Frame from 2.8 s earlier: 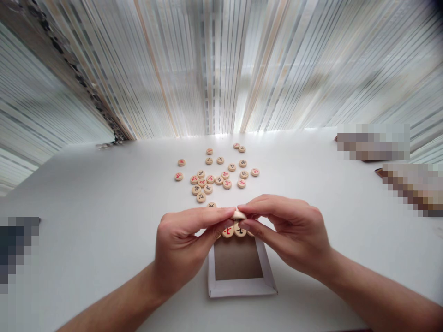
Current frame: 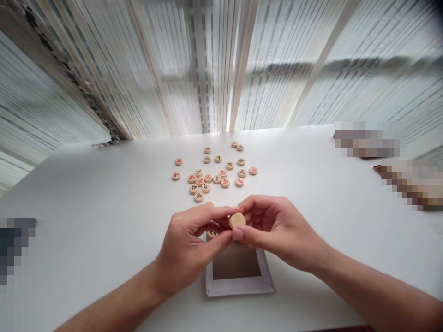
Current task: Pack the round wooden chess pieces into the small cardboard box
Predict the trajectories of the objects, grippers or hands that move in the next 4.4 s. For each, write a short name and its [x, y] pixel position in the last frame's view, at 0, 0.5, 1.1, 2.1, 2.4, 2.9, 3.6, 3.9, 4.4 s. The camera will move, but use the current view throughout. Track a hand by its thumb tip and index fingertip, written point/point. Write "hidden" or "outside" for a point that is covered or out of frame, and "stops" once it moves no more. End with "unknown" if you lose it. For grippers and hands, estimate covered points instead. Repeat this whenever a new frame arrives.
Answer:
round wooden chess piece with black elephant character: [237, 221] [238, 225] [240, 226] [237, 226] [238, 225] [236, 222] [235, 220] [237, 224] [221, 256]
left hand: [237, 231]/[244, 210] [240, 234]/[248, 213] [240, 234]/[249, 215] [238, 237]/[246, 215] [238, 236]/[245, 215] [237, 235]/[243, 213] [227, 223]/[235, 226] [218, 219]/[230, 220] [211, 201]/[216, 199]
right hand: [229, 252]/[233, 224] [234, 223]/[243, 235] [231, 254]/[241, 230] [237, 228]/[238, 234] [239, 224]/[238, 233] [236, 231]/[232, 228] [232, 236]/[230, 218] [235, 233]/[231, 221] [223, 258]/[220, 261]

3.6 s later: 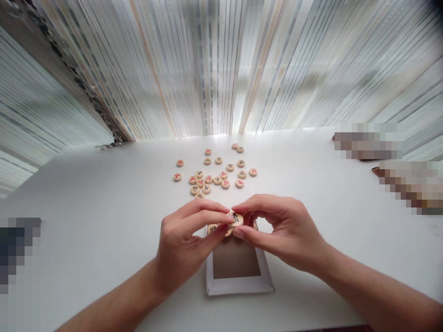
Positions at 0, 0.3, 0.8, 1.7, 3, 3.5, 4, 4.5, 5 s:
round wooden chess piece with black elephant character: [235, 219] [237, 224] [222, 255] [216, 245] stops
left hand: [227, 222]/[235, 225] [219, 219]/[231, 219] [212, 202]/[217, 199] [213, 207]/[221, 205] [212, 205]/[218, 204] [211, 199]/[215, 198] [204, 189]/[207, 190] stops
right hand: [232, 235]/[231, 218] [235, 232]/[231, 220] [224, 258]/[220, 260] [216, 250]/[218, 258] [219, 249]/[217, 255] [222, 248]/[221, 256] [246, 195]/[241, 198] [247, 163]/[242, 157] [237, 162]/[237, 155]

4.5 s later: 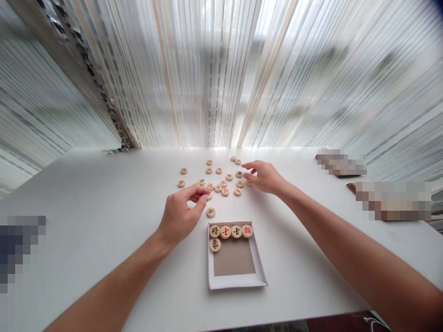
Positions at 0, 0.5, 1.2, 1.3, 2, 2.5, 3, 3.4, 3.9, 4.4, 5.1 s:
round wooden chess piece with black elephant character: [239, 174] [242, 174] [225, 208] [225, 208] [229, 212] [229, 212] [228, 210] [228, 208] [231, 207] [233, 211] [235, 215]
left hand: [208, 196]/[210, 195] [208, 197]/[211, 197] [231, 209]/[231, 207] [233, 210]/[233, 209] [233, 214]/[236, 211] [232, 215]/[236, 212] [231, 212]/[236, 207] [231, 212]/[232, 200] [233, 212]/[235, 199] [237, 221]/[238, 203] [234, 225]/[241, 209]
right hand: [244, 174]/[240, 168] [235, 173]/[235, 167] [227, 211]/[228, 205] [228, 214]/[229, 206] [228, 221]/[233, 211] [228, 218]/[233, 213] [231, 213]/[231, 211] [233, 208]/[228, 202] [231, 212]/[224, 199] [229, 229]/[227, 205] [234, 216]/[236, 219]

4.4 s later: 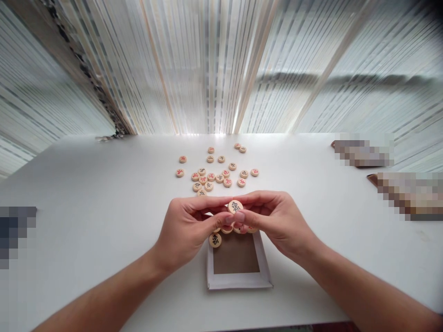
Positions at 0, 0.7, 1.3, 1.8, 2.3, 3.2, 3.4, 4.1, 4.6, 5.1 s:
left hand: [240, 218]/[241, 197] [236, 222]/[245, 204] [235, 217]/[247, 202] [236, 223]/[254, 209] [238, 223]/[252, 208] [234, 223]/[248, 202] [235, 220]/[244, 202] [233, 218]/[239, 203] [237, 218]/[237, 200] [236, 210]/[241, 196]
right hand: [230, 227]/[228, 199] [235, 212]/[238, 214] [232, 230]/[236, 210] [232, 223]/[241, 217] [236, 222]/[241, 218] [241, 240]/[241, 215] [239, 238]/[237, 214] [237, 220]/[236, 202] [237, 210]/[228, 198] [239, 210]/[231, 198]

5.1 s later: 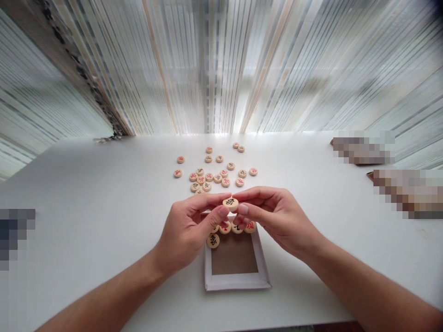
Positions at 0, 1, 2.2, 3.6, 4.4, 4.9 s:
round wooden chess piece with black elephant character: [230, 204] [233, 207] [237, 213] [232, 208] [234, 216] [225, 227]
left hand: [233, 210]/[238, 196] [234, 218]/[238, 196] [234, 220]/[245, 208] [228, 217]/[231, 208] [228, 216]/[237, 216] [211, 197]/[217, 195]
right hand: [235, 210]/[228, 198] [233, 218]/[236, 217] [229, 236]/[238, 221] [229, 231]/[224, 207] [227, 233]/[229, 217] [229, 234]/[223, 230]

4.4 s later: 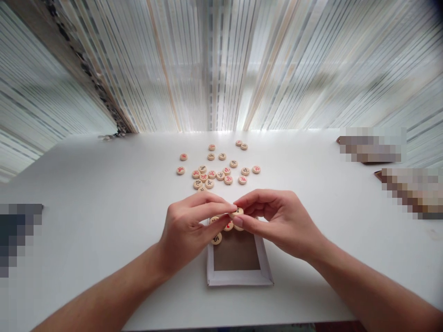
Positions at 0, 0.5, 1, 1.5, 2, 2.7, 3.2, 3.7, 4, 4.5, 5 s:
round wooden chess piece with black elephant character: [237, 213] [228, 224] [217, 239] stops
left hand: [231, 213]/[239, 213] [213, 193]/[220, 192] [214, 196]/[223, 194] [216, 197]/[225, 195] [214, 196]/[224, 194] [214, 195]/[222, 193] [209, 187]/[214, 186] [197, 178]/[203, 176] [192, 174]/[196, 172] [188, 174]/[194, 173] [198, 182]/[205, 180]
right hand: [229, 229]/[231, 214] [232, 230]/[226, 226] [222, 245]/[215, 248] [220, 242]/[216, 246] [217, 240]/[216, 246] [230, 227]/[227, 228] [251, 186]/[250, 193] [261, 170]/[259, 177] [263, 168]/[261, 176] [264, 163]/[262, 168] [259, 164]/[257, 168]

